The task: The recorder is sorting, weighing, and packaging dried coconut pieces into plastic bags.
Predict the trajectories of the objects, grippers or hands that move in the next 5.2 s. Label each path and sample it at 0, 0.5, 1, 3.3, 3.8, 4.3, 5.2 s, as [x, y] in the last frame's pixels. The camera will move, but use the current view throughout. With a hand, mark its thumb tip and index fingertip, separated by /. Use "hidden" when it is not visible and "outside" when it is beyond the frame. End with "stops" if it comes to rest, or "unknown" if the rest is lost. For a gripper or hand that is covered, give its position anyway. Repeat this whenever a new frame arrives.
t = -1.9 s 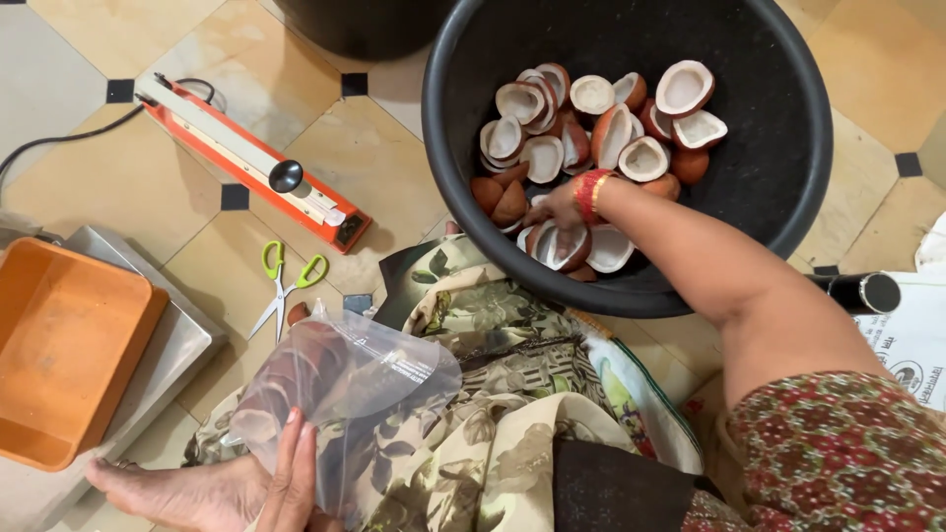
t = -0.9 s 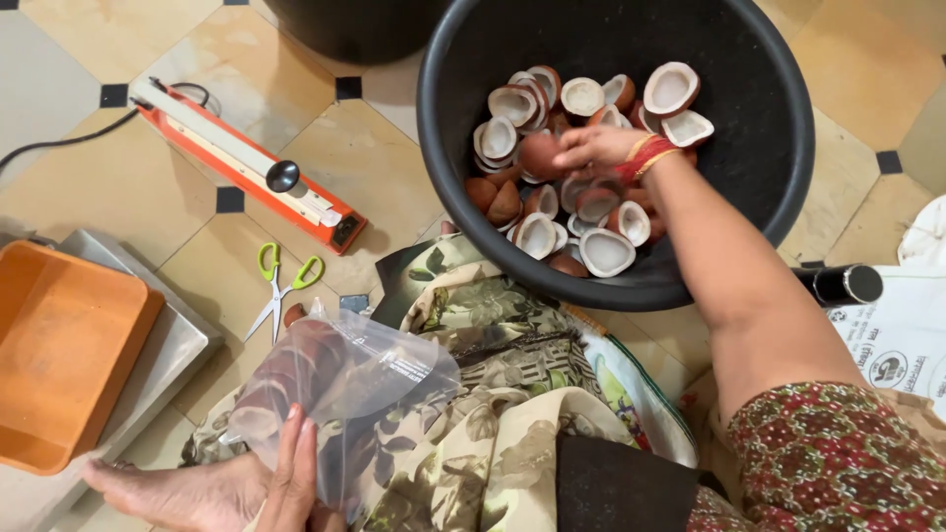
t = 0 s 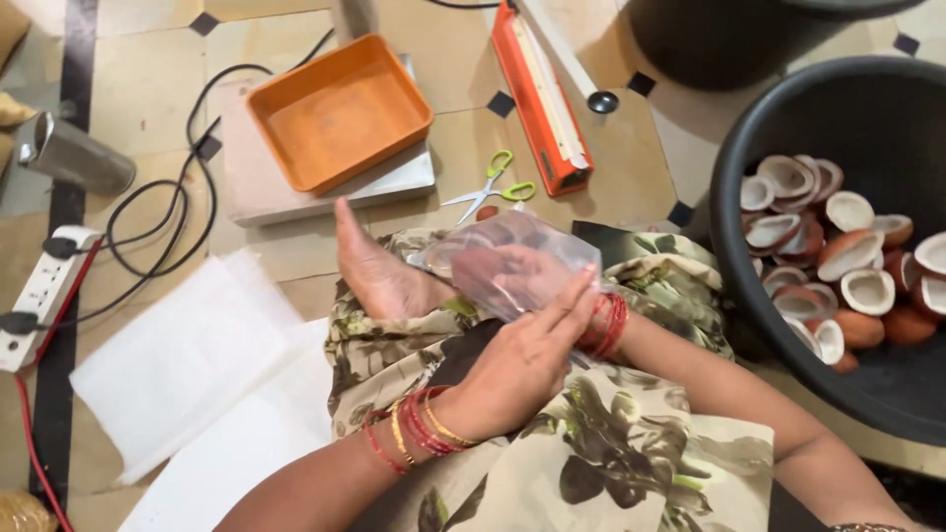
clear plastic bag: [510, 266] [505, 266] [511, 258] [436, 135] stops
brown dried coconut half: [482, 273] [460, 257] [462, 243] hidden hidden hidden hidden
left hand: [553, 352]/[593, 288] [548, 348]/[581, 285] [495, 281]/[524, 203] [432, 352]/[437, 307] [481, 395]/[502, 352] [543, 344]/[564, 308] [478, 296]/[483, 277]
right hand: [495, 276]/[476, 258] [470, 261]/[472, 242] [506, 262]/[497, 236] unknown

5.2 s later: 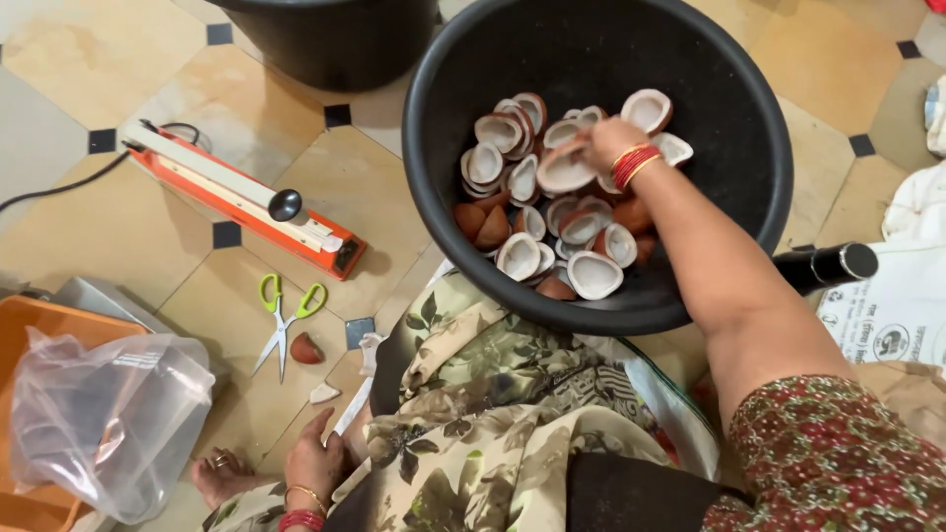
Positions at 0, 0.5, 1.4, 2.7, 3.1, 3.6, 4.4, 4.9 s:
large oval coconut half: [566, 167] [559, 212] [523, 202] [573, 210] [537, 218] [523, 210] [577, 193] [484, 210]
right hand: [577, 164]/[577, 150] [571, 213]/[554, 182] [529, 220]/[535, 208] [576, 207]/[554, 197] [542, 227]/[535, 196] [520, 219]/[524, 194] [575, 190]/[564, 181] [483, 215]/[489, 189]

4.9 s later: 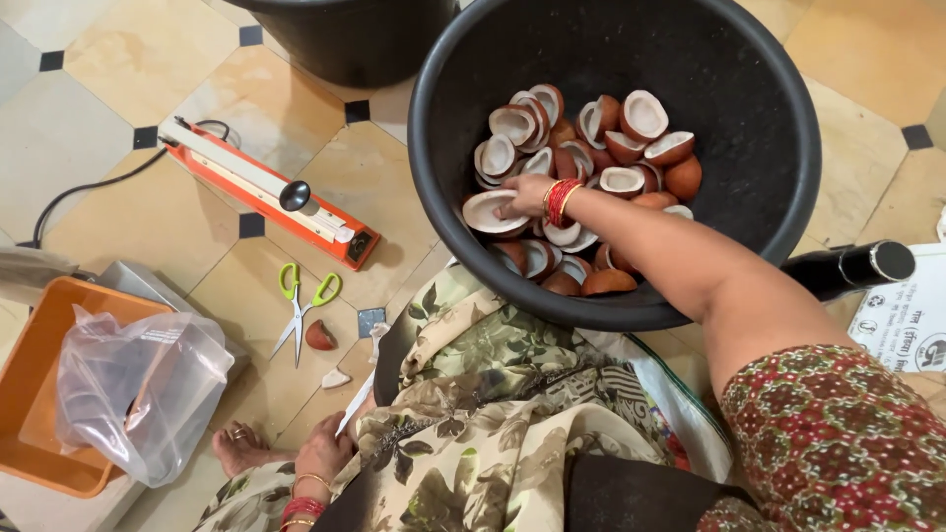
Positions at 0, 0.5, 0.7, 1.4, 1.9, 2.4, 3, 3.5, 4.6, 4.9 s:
large oval coconut half: [495, 211] [501, 214] [501, 214] [501, 214] [501, 214] [501, 214] [501, 214] [501, 214] [575, 219] [575, 222]
left hand: [343, 435]/[342, 414] [344, 434]/[345, 411] [344, 436]/[343, 413] [344, 435]/[343, 413] [347, 435]/[346, 414] [347, 439]/[347, 418] [351, 439]/[348, 418] [351, 436]/[348, 413] [357, 431]/[352, 410] [362, 431]/[358, 411]
right hand: [495, 216]/[502, 190] [532, 206]/[523, 177] [551, 185]/[559, 174] [550, 180]/[544, 171] [516, 136]/[536, 96] [602, 105]/[609, 100] [537, 153]/[546, 139] [590, 266]/[580, 245] [592, 223]/[596, 233] [574, 225]/[605, 218]

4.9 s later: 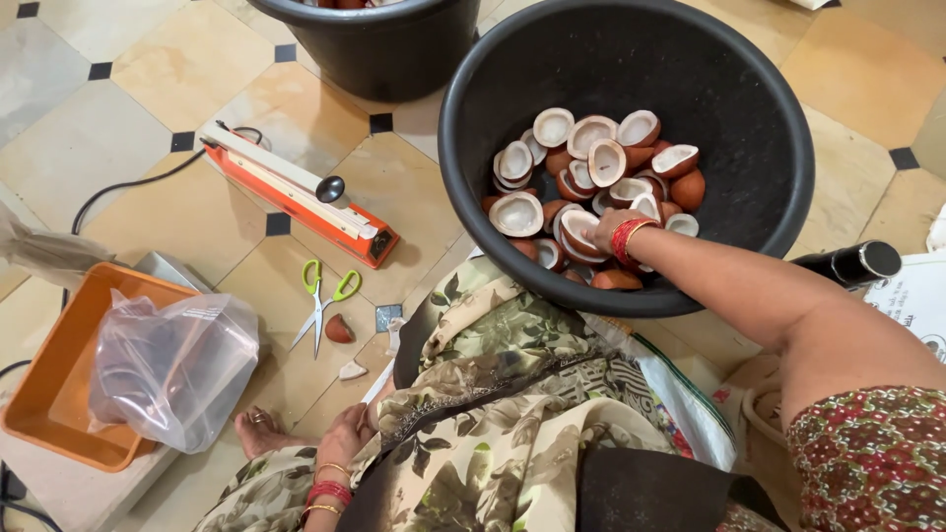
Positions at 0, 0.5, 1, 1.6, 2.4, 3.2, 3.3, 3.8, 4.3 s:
clear plastic bag: [173, 368] [173, 368] [173, 368] [182, 349] [154, 349] [146, 342] stops
large oval coconut half: [582, 231] [565, 222] [561, 191] [240, 366] [148, 325] [143, 317] stops
round dried coconut half: hidden hidden hidden hidden hidden hidden hidden [557, 154] [572, 220]
left hand: [366, 423]/[363, 405] [364, 422]/[361, 403] [326, 424]/[315, 390] [209, 398]/[172, 381] [222, 408]/[203, 369] [222, 390]/[200, 370] [225, 392]/[208, 367] [253, 389]/[249, 362] [262, 387]/[257, 361]
right hand: [581, 233]/[610, 230] [570, 222]/[584, 204] [566, 193]/[558, 160] [263, 352]/[225, 333] [177, 341]/[125, 327] [425, 196]/[417, 183] [511, 149]/[511, 137] [571, 145]/[574, 133] [576, 228]/[597, 211]

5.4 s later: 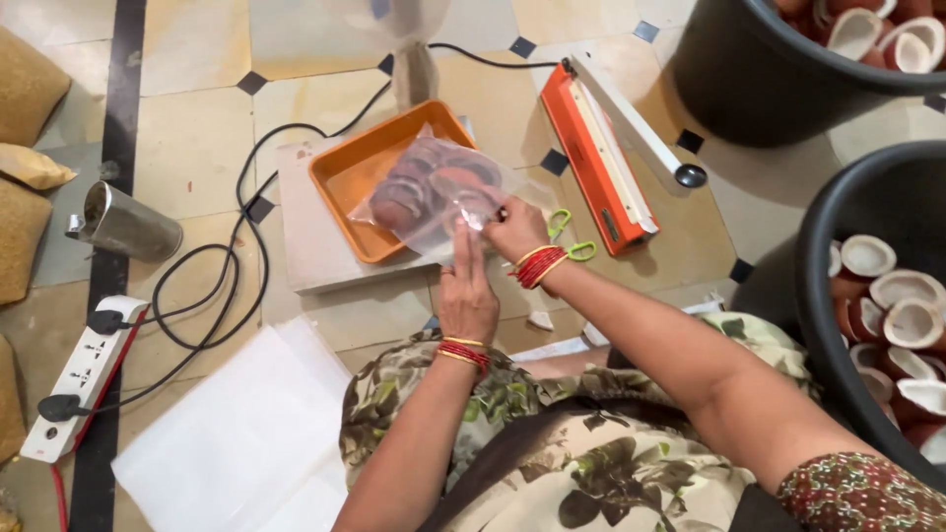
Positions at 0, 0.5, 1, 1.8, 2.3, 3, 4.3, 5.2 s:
clear plastic bag: [443, 199] [441, 195] [428, 188] [406, 199] stops
round dried coconut half: [470, 204] [452, 187] [431, 189] hidden hidden hidden hidden hidden
nested stack of coconut halves: hidden hidden hidden hidden [768, 257] [756, 276] [758, 260] [747, 286]
left hand: [473, 276]/[469, 231] [480, 281]/[476, 235] [464, 271]/[460, 224] [485, 290]/[499, 258] [478, 297]/[492, 271] [485, 313]/[501, 284] [467, 321]/[480, 297] [469, 334]/[482, 309]
right hand: [481, 228]/[481, 190] [438, 198]/[429, 184] [434, 189]/[431, 173] [890, 288]/[897, 285] [762, 279]/[765, 269] [763, 268]/[764, 267] [735, 258]/[755, 288] [734, 290]/[764, 285]

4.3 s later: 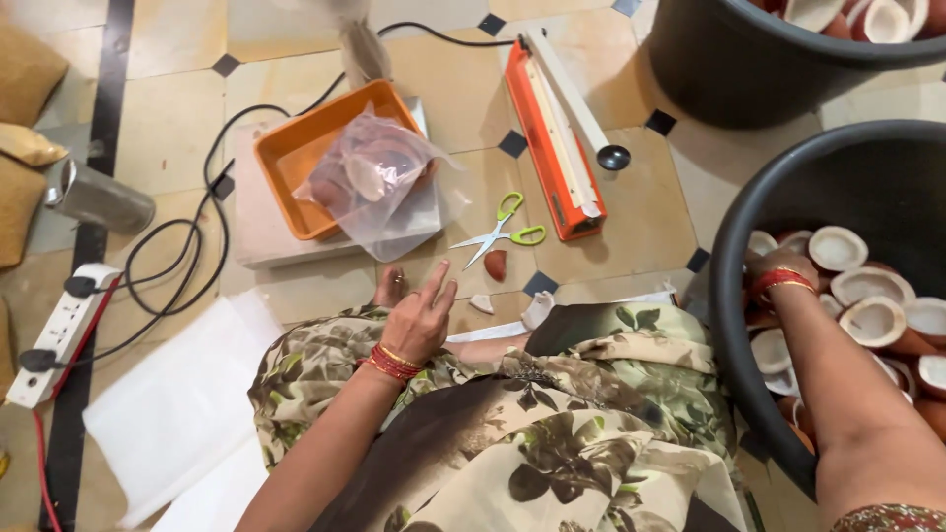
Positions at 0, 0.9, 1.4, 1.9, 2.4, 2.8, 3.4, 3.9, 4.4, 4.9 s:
clear plastic bag: [377, 180] [377, 180] [377, 180] [412, 182] [395, 193] [392, 187] [407, 187] [397, 188] [382, 174] [382, 174]
nested stack of coconut halves: [760, 248] [756, 275] [837, 232] [440, 255] [339, 230] [357, 217] [369, 220] [354, 210] [354, 210] hidden
left hand: [439, 305]/[450, 282] [442, 318]/[455, 294] [432, 317]/[442, 289] [413, 239]/[402, 220] [416, 252]/[398, 216] [413, 249]/[386, 211] [420, 261]/[389, 224] [421, 255]/[386, 221] [415, 258]/[403, 227] [419, 253]/[413, 225]
right hand: [736, 246]/[760, 278] [738, 280]/[772, 275] [835, 230]/[834, 196] [470, 253]/[464, 217] [395, 225]/[377, 200] [406, 209]/[411, 188] [405, 225]/[403, 194] [477, 266]/[482, 239] [836, 261]/[864, 242] [752, 360]/[749, 350]

